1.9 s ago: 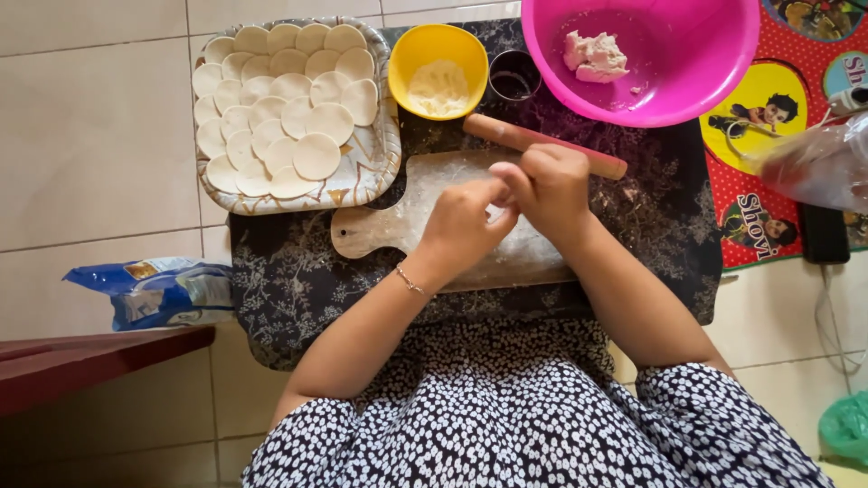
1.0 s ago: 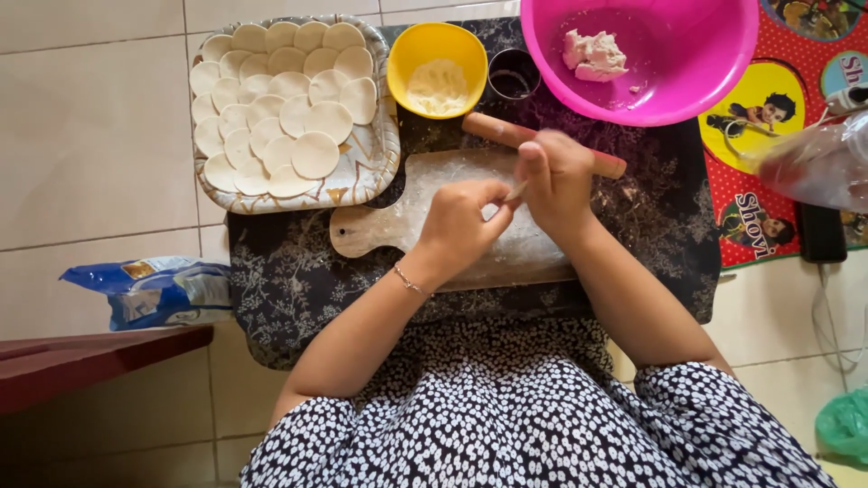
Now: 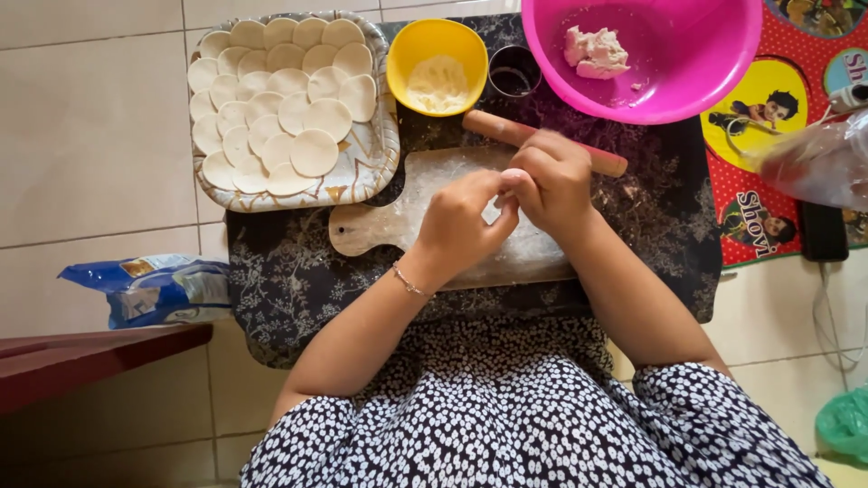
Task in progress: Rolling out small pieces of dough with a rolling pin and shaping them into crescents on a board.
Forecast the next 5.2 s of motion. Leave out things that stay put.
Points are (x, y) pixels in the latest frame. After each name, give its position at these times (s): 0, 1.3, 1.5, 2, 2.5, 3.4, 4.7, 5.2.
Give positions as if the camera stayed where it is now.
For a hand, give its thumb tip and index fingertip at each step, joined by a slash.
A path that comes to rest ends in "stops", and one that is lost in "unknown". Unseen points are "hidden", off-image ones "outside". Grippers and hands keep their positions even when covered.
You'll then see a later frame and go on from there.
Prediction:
right hand: (500, 173)/(513, 178) (518, 144)/(546, 182) (514, 148)/(537, 179) (518, 148)/(540, 182) (522, 141)/(538, 186) (509, 169)/(529, 182) (506, 173)/(541, 187) (510, 174)/(538, 187)

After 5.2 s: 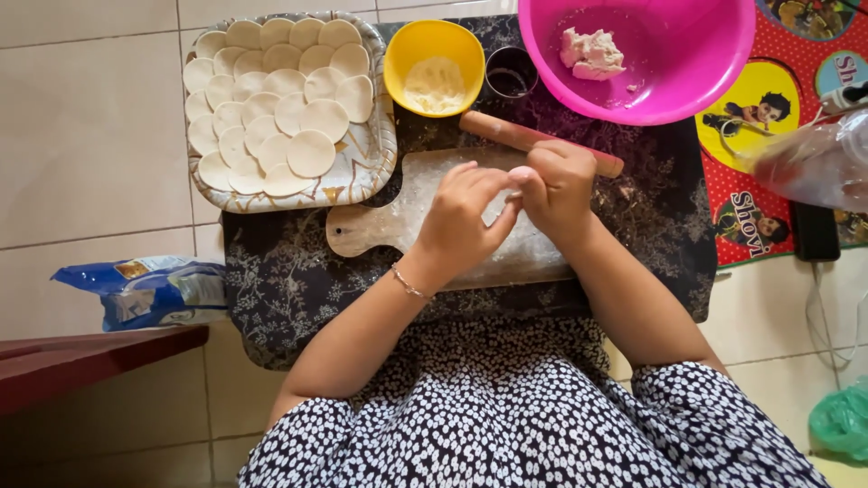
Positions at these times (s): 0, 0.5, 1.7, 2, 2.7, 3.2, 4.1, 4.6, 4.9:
small flattened piece of dough: (514, 197) hidden hidden (517, 196) (513, 197) (515, 198) (488, 172) (498, 181) (497, 172)
left hand: (518, 202)/(519, 181) (520, 204)/(515, 198) (514, 201)/(511, 185) (517, 204)/(515, 197) (513, 202)/(512, 198) (516, 202)/(515, 199) (484, 175)/(485, 169) (492, 169)/(492, 160) (490, 161)/(487, 152)
right hand: (513, 174)/(540, 188) (500, 175)/(537, 190) (492, 177)/(528, 186) (512, 162)/(544, 188) (503, 164)/(532, 183) (505, 165)/(529, 183) (540, 124)/(526, 174) (494, 145)/(480, 139) (508, 158)/(504, 159)

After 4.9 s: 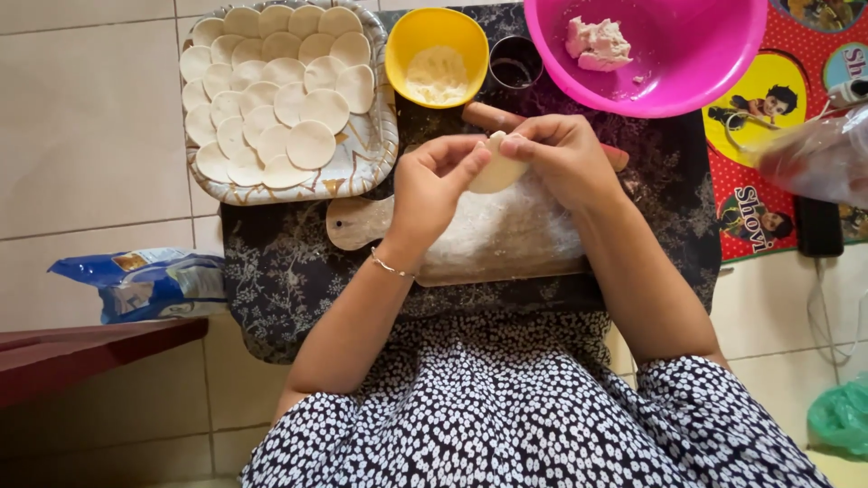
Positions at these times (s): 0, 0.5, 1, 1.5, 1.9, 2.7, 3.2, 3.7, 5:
right hand: (508, 149)/(504, 151) (500, 143)/(509, 147) (483, 143)/(487, 138) (479, 157)/(484, 140) (479, 159)/(480, 133) (488, 162)/(493, 147) (488, 159)/(489, 148) (494, 148)/(494, 121) (479, 165)/(479, 144)

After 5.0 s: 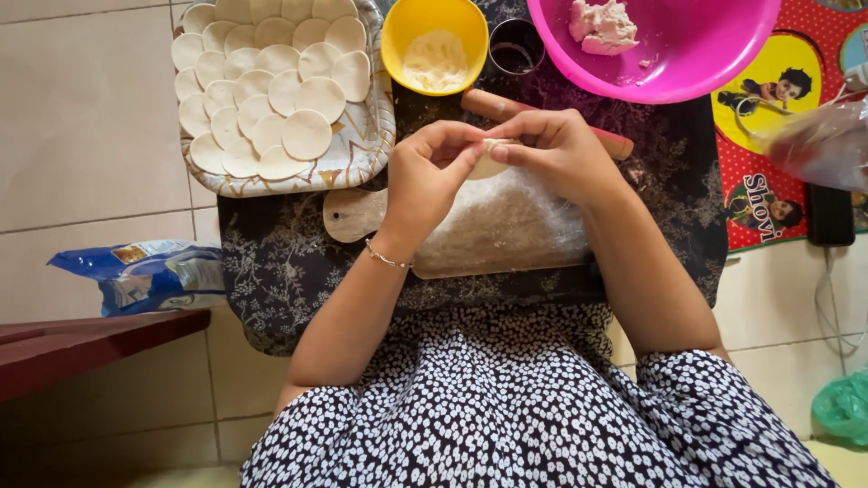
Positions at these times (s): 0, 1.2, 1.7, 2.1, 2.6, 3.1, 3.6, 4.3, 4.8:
small flattened piece of dough: (488, 159) (489, 159) (482, 151) (482, 145) (471, 148) (472, 158) (471, 164) (475, 167) (470, 147)
left hand: (484, 149)/(483, 135) (488, 151)/(481, 140) (474, 137)/(472, 132) (478, 150)/(473, 126) (468, 138)/(470, 122) (476, 134)/(476, 123) (473, 134)/(481, 129) (493, 153)/(484, 130) (481, 140)/(464, 106)
right hand: (478, 156)/(477, 134) (494, 145)/(500, 151) (502, 137)/(498, 117) (504, 135)/(499, 112) (502, 140)/(502, 129) (484, 148)/(488, 137) (480, 150)/(488, 139) (485, 151)/(491, 128) (488, 151)/(491, 141)

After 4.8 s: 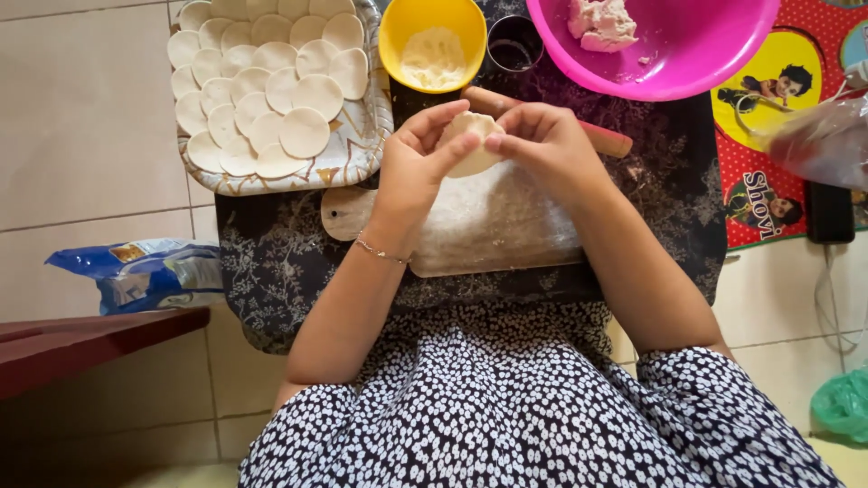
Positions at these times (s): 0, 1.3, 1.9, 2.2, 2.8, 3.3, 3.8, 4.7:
small flattened piece of dough: (471, 145) (494, 164) (510, 186) (505, 190) (491, 180) stops
wooden rolling pin: hidden hidden (547, 122) (544, 125) (491, 180) (491, 187) (491, 170) (491, 192)
left hand: (481, 138)/(465, 104) (479, 165)/(479, 133) (535, 248)/(506, 168) (532, 243)/(502, 175) (466, 161)/(433, 105) (463, 191)/(443, 139) (461, 149)/(436, 94) (466, 197)/(446, 143)
right hand: (488, 149)/(491, 139) (504, 155)/(503, 127) (579, 147)/(582, 115) (574, 145)/(572, 115) (521, 184)/(524, 147) (522, 188)/(538, 148) (527, 148)/(535, 113) (520, 202)/(528, 154)

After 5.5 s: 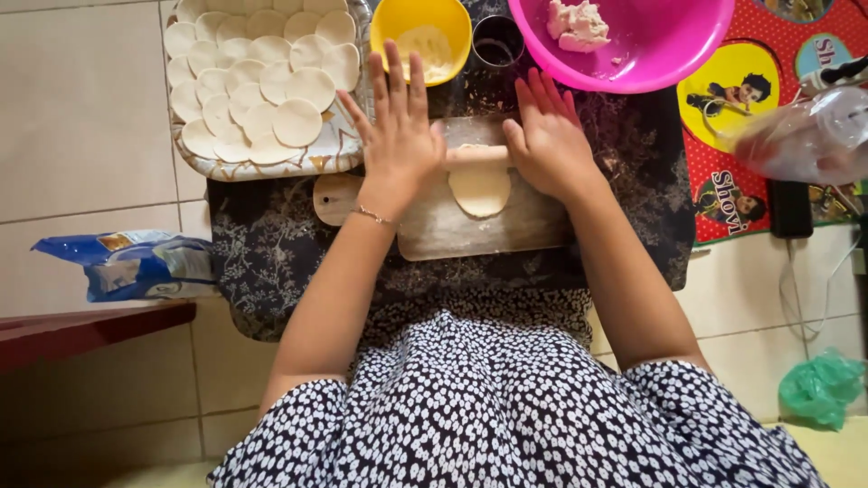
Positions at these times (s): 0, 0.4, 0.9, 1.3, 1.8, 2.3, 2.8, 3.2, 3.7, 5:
wooden rolling pin: (476, 157) (477, 165) (476, 150) (479, 164) (480, 160) (479, 204) (484, 223) (481, 187) (491, 227) (626, 173)
left hand: (441, 117)/(408, 53) (448, 137)/(412, 77) (452, 106)/(408, 48) (453, 151)/(421, 93) (447, 146)/(423, 86) (452, 216)/(439, 162) (456, 252)/(445, 197) (458, 181)/(428, 125) (452, 243)/(454, 220) (463, 161)/(470, 147)
right hand: (509, 120)/(525, 81) (512, 138)/(524, 99) (508, 112)/(519, 69) (513, 148)/(525, 101) (514, 139)/(527, 93) (507, 214)/(519, 163) (511, 250)/(527, 196) (508, 166)/(521, 120) (556, 210)/(550, 193) (635, 205)/(660, 184)

